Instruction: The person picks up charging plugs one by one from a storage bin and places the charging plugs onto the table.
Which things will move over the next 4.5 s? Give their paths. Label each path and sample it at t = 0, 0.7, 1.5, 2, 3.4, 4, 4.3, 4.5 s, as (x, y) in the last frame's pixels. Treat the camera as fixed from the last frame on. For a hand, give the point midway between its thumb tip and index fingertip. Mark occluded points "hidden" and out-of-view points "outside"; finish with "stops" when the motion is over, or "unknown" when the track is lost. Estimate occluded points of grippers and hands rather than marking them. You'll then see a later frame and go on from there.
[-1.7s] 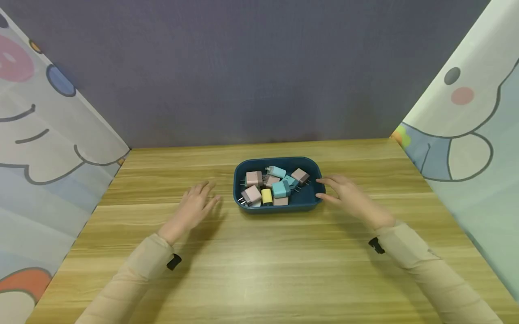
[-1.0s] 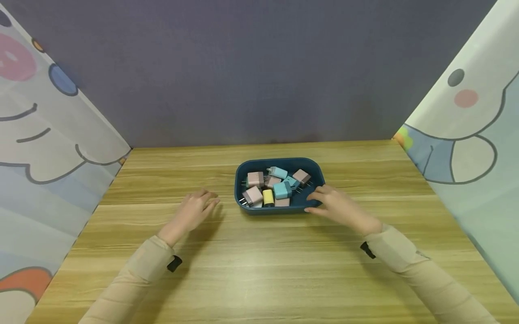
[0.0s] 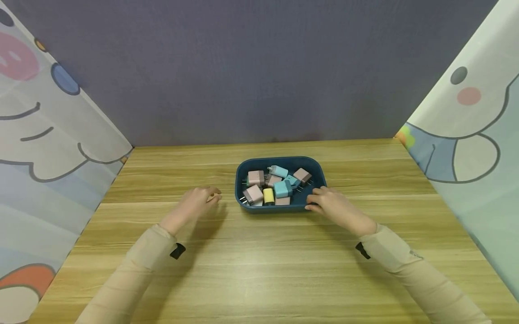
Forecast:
pink charging plug: (256, 177) (256, 177) (256, 177) (264, 179) (261, 176) (253, 176) (250, 170) (239, 162)
left hand: (217, 197) (238, 180) (261, 179) (266, 182) (262, 177) (253, 180) (249, 173) (239, 164)

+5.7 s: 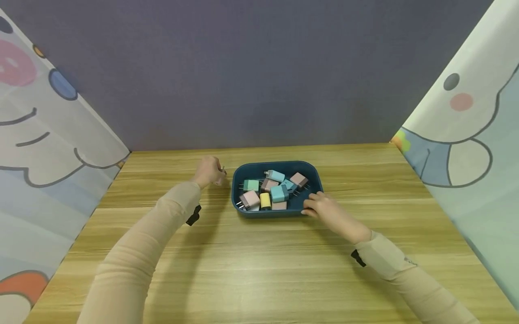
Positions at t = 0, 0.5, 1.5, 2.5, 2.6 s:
left hand: (214, 175) (214, 176) (217, 179) (222, 177) (224, 176)

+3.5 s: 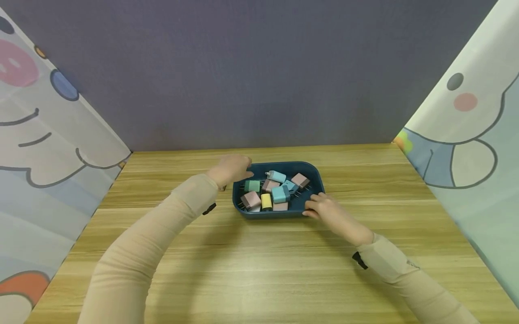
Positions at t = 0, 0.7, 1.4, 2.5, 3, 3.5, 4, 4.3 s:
blue charging plug: (281, 194) (281, 194) (281, 194) hidden (281, 195) (281, 192) (279, 187) (276, 183)
left hand: (249, 174) (276, 187) (286, 194) unknown

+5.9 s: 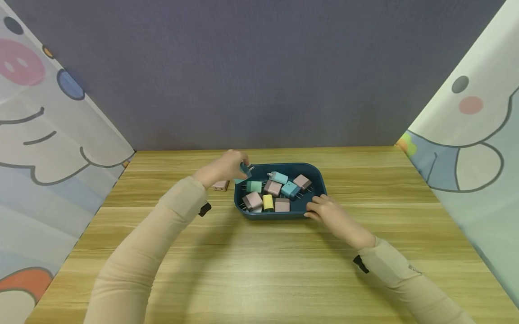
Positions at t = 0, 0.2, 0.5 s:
blue charging plug: (244, 172) (238, 170) (230, 169)
left hand: (246, 172) (239, 171) (230, 170)

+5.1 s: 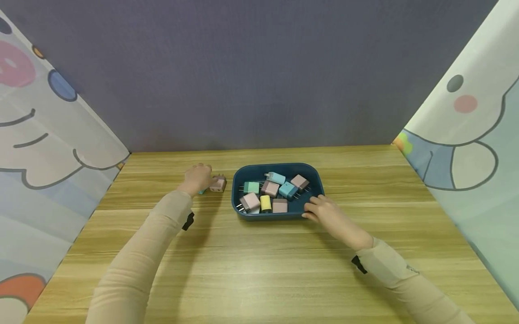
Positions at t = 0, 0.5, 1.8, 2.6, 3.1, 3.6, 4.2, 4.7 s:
pink charging plug: (250, 202) (250, 202) (250, 202) (250, 202) (254, 203) (253, 201) (246, 194) (234, 186)
left hand: (210, 176) (221, 175) (253, 196) (256, 206) (252, 205) (256, 201) (249, 193) (235, 184)

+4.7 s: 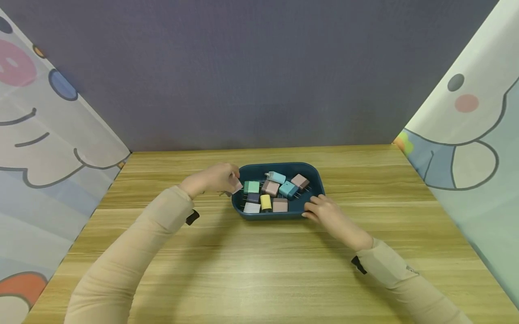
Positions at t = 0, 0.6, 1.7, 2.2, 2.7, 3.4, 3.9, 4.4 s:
pink charging plug: (234, 185) (209, 175) (185, 176) (183, 178) (183, 180) stops
left hand: (235, 184) (210, 172) (183, 171) (179, 174) (179, 176) (179, 178) stops

